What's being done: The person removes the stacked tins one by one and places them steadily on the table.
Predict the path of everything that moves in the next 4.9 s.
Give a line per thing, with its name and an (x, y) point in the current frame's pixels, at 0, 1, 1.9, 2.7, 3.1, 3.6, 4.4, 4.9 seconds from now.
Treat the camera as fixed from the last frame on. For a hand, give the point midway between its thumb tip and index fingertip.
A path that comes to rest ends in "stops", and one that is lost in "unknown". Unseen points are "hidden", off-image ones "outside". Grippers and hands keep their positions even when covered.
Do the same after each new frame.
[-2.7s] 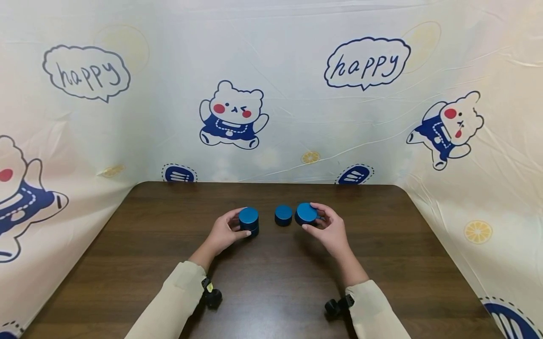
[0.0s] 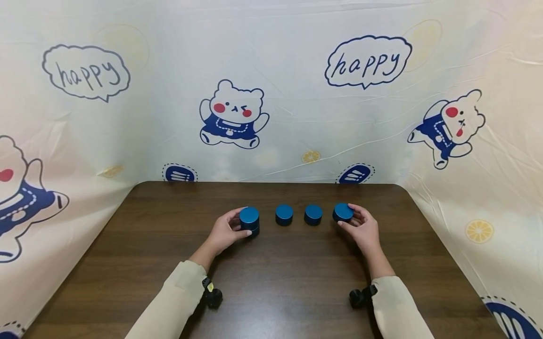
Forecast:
right hand: (337, 213) (335, 217) (339, 214) (324, 211) (309, 212) (298, 214) (285, 217) (280, 217)

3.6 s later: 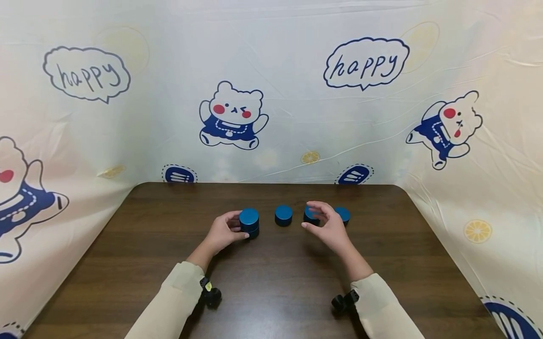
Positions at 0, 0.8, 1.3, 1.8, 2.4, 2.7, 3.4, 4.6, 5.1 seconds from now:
right hand: (297, 214) (284, 217) (279, 217) (274, 217) (268, 218) (263, 219) (251, 220) (246, 221) (252, 218)

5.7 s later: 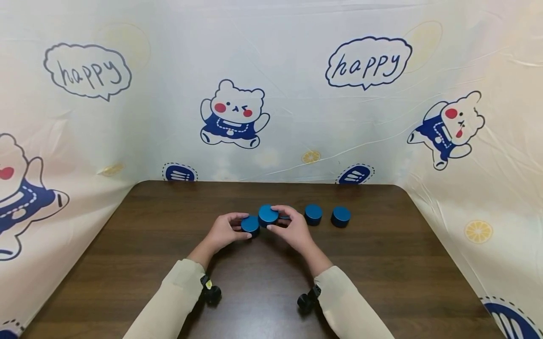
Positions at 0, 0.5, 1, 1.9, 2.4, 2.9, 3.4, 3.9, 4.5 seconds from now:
round blue tin: (268, 216) (275, 216) (285, 217) (303, 219) (310, 220) (318, 219) (325, 219) (331, 219) (342, 216)
right hand: (261, 217) (269, 218) (279, 219) (298, 221) (304, 222) (313, 221) (319, 222) (326, 221) (337, 218)

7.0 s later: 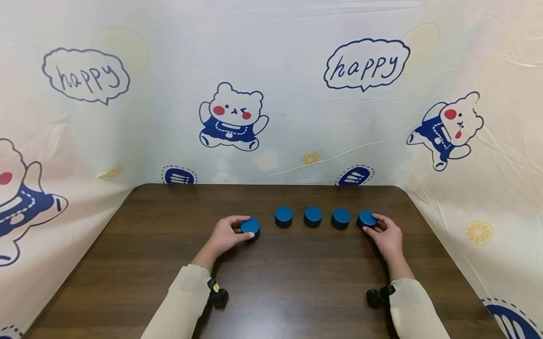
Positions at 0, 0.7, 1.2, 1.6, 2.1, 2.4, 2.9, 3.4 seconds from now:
round blue tin: (250, 228) (250, 228) (250, 227) (251, 228) (250, 227) (251, 226) (252, 221) (252, 217)
left hand: (244, 227) (244, 226) (244, 227) (244, 226) (245, 226) (244, 225) (246, 218) (246, 215)

